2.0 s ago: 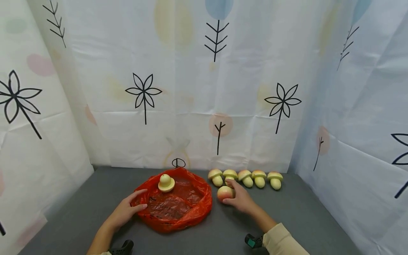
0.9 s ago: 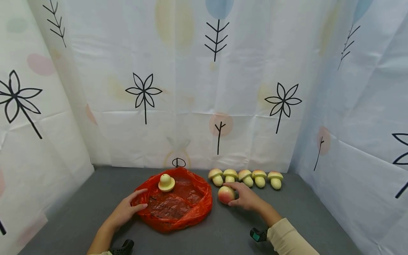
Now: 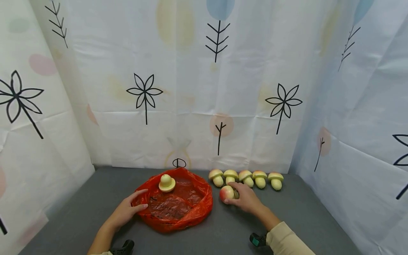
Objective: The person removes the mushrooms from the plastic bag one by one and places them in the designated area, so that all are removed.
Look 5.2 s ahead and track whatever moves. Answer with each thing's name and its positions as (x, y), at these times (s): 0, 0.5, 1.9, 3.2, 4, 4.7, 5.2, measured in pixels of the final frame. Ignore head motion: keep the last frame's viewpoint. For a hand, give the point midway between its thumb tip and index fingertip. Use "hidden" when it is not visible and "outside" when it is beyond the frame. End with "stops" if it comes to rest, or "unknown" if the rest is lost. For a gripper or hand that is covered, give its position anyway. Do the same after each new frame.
right hand: (226, 193) (228, 195) (229, 193) (230, 192) (235, 186) (222, 175) (203, 177)

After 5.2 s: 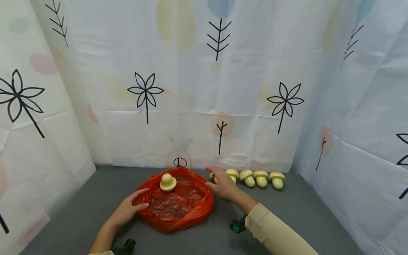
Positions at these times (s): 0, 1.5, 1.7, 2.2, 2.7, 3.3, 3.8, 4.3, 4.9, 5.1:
toy mushroom with pink-tinged cap: (168, 182) (168, 182) (168, 182) (167, 184) (170, 184) (173, 192) (177, 192) (190, 184) (218, 174) (227, 171)
right hand: (204, 177) (164, 183) (162, 185) (163, 186) (168, 183) (171, 189) (174, 188) (189, 180) (221, 171) (230, 169)

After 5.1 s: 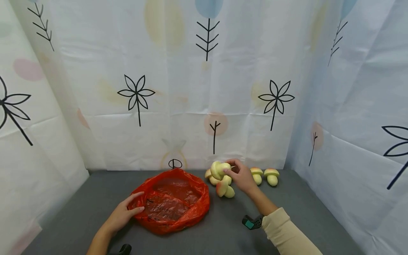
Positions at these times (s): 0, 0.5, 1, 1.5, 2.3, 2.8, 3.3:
toy mushroom with pink-tinged cap: (221, 170) (234, 172) (239, 180) (242, 186) (245, 190) stops
right hand: (224, 168) (237, 172) (243, 180) (246, 187) (249, 194) stops

